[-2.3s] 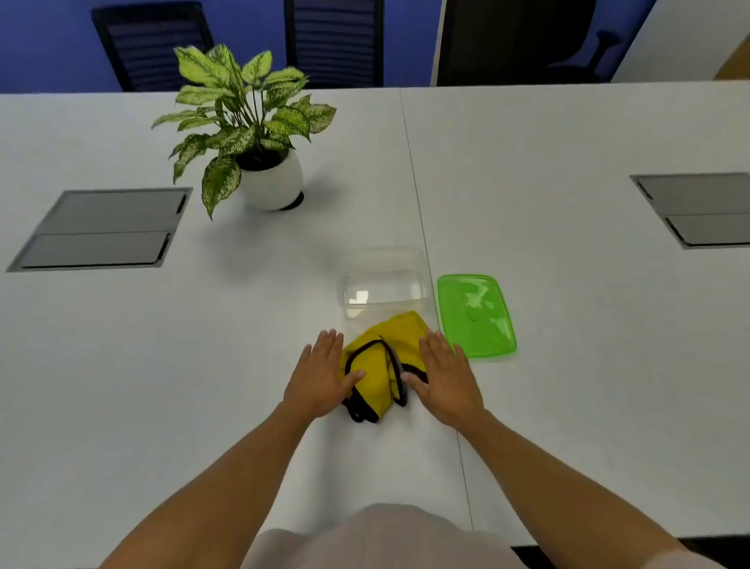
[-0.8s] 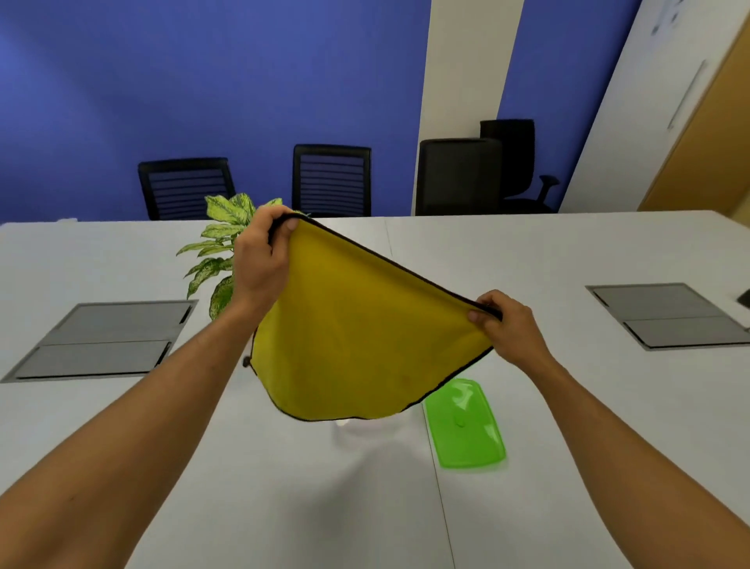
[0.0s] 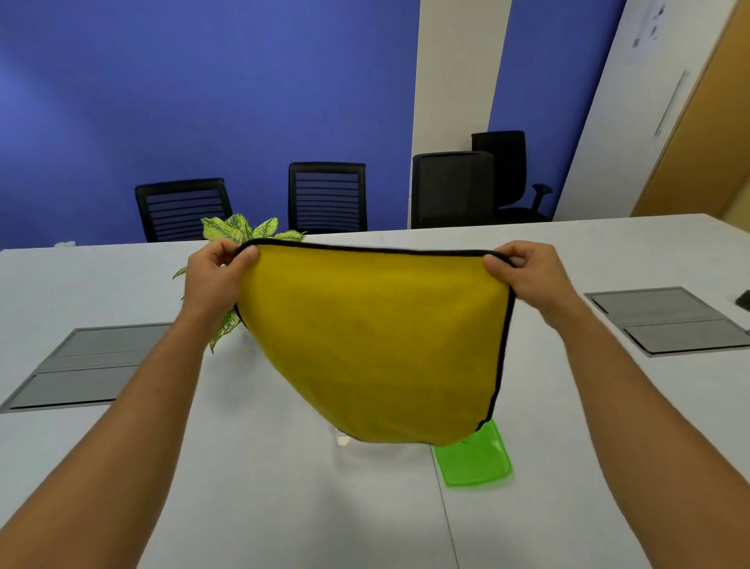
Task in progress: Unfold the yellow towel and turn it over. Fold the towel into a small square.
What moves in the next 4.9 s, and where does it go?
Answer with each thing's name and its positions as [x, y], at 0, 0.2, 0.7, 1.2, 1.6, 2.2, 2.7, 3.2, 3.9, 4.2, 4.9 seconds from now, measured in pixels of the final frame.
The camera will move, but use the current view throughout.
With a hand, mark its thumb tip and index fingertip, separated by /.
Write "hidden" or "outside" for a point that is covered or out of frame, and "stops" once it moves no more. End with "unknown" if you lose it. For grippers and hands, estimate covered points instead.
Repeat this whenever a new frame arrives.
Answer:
yellow and grey towel: [381, 338] [374, 347] [383, 339] [381, 376] [370, 368] [407, 330] [369, 319] [368, 360] [431, 317] [441, 309] [402, 330]
left hand: [254, 246]/[253, 253] [286, 242]/[281, 250] [375, 235]/[373, 227] [381, 243]/[382, 239] [388, 249]/[390, 246] [349, 274]/[343, 252] [363, 229]/[343, 210] [377, 257]/[365, 239] [369, 389]/[360, 385] [377, 404]/[377, 406] [253, 281]/[260, 288]
right hand: [484, 256]/[485, 258] [450, 247]/[460, 255] [386, 232]/[378, 228] [386, 231]/[385, 225] [380, 234]/[379, 235] [421, 227]/[411, 214] [422, 230]/[426, 217] [374, 226]/[382, 235] [422, 193]/[424, 202] [445, 176]/[447, 184] [544, 251]/[523, 257]

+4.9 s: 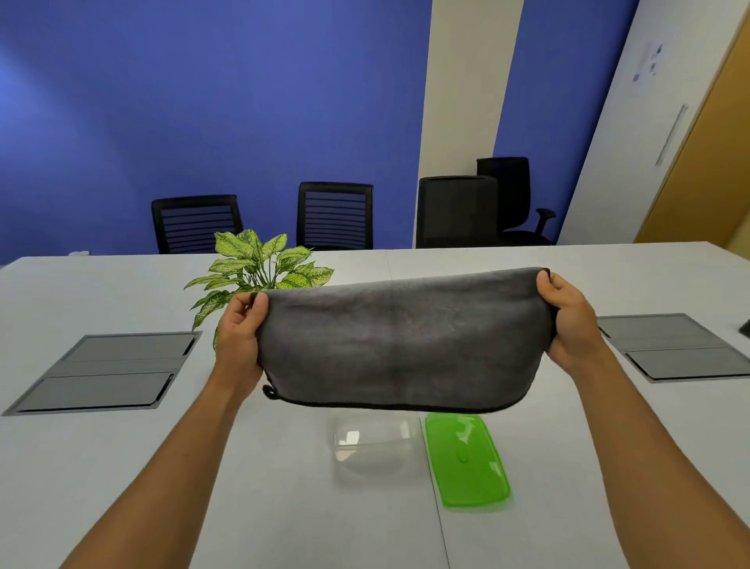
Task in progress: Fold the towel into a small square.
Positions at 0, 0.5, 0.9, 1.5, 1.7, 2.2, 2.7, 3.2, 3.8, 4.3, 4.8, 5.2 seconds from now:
yellow and grey towel: [402, 344] [386, 335] [389, 366] [390, 362] [390, 351] [395, 357] [386, 362] [386, 367] [387, 391] [381, 408] [374, 410] [374, 402]
left hand: [263, 292]/[269, 299] [278, 288]/[274, 298] [378, 282]/[371, 270] [377, 300]/[378, 275] [371, 320]/[330, 257] [360, 343]/[362, 330] [346, 345]/[355, 334] [350, 361]/[357, 337] [339, 380]/[347, 356] [323, 384]/[335, 394] [336, 405]/[337, 388] [341, 391]/[344, 384]
right hand: [538, 273]/[519, 278] [493, 276]/[489, 285] [388, 281]/[389, 284] [376, 309]/[377, 290] [399, 299]/[392, 285] [432, 298]/[429, 285] [414, 348]/[416, 307] [420, 350]/[417, 316] [429, 373]/[422, 358] [445, 403]/[428, 398] [414, 409]/[408, 397] [408, 395]/[401, 387]

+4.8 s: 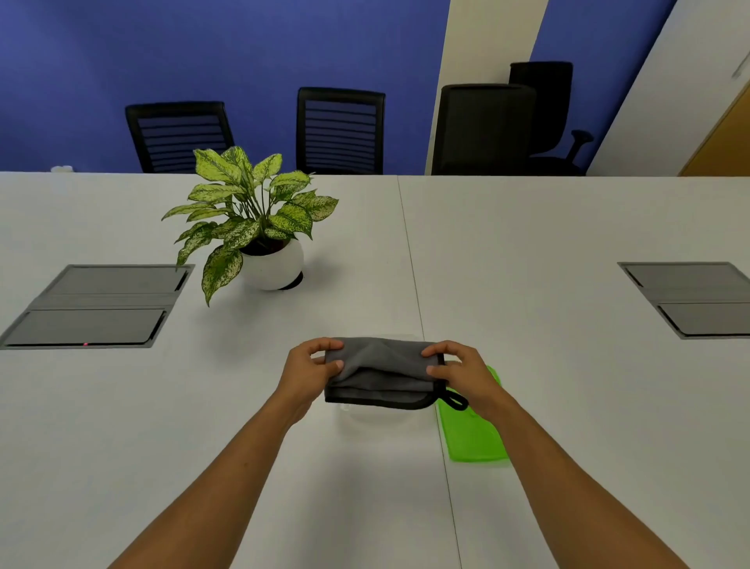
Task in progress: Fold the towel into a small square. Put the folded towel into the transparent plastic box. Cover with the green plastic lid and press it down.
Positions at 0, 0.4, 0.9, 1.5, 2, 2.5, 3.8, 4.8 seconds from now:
yellow and grey towel: [384, 372] [383, 354] [379, 375] stops
green plastic lid: [471, 425] [471, 425] [471, 425] [471, 425] [475, 414] [462, 363] [378, 369] [380, 372]
left hand: [341, 365]/[342, 346] [346, 343]/[350, 335] [351, 370]/[353, 359] [347, 383]/[351, 370] [332, 366]/[329, 355] [332, 370]/[329, 354] [330, 366]/[329, 364] [343, 354]/[339, 346]
right hand: [429, 374]/[423, 360] [420, 351]/[413, 341] [413, 371]/[404, 368] [411, 365]/[402, 354] [472, 423]/[509, 412] [474, 369]/[482, 362] [386, 399]/[382, 361] [420, 346]/[421, 332]

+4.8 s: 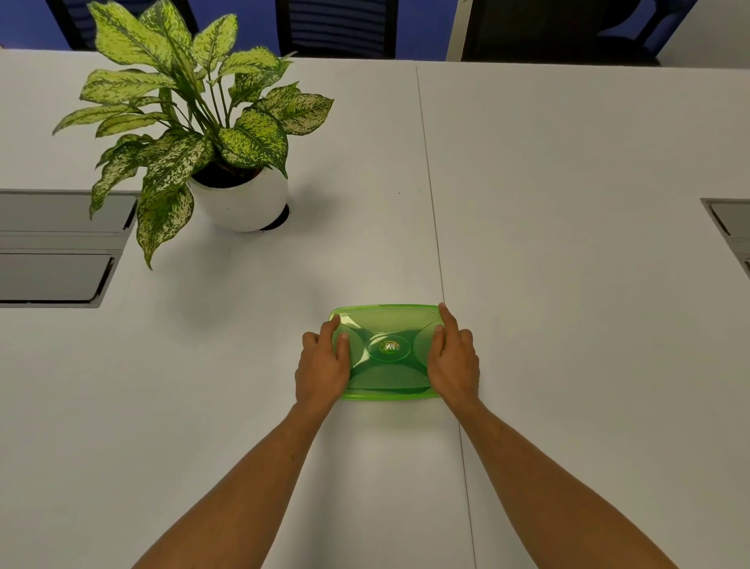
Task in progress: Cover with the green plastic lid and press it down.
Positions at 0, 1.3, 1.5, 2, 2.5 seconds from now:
left hand: [340, 334]/[335, 320] [332, 310]/[333, 325] [314, 314]/[322, 325] [331, 299]/[333, 331] [330, 322]/[323, 348]

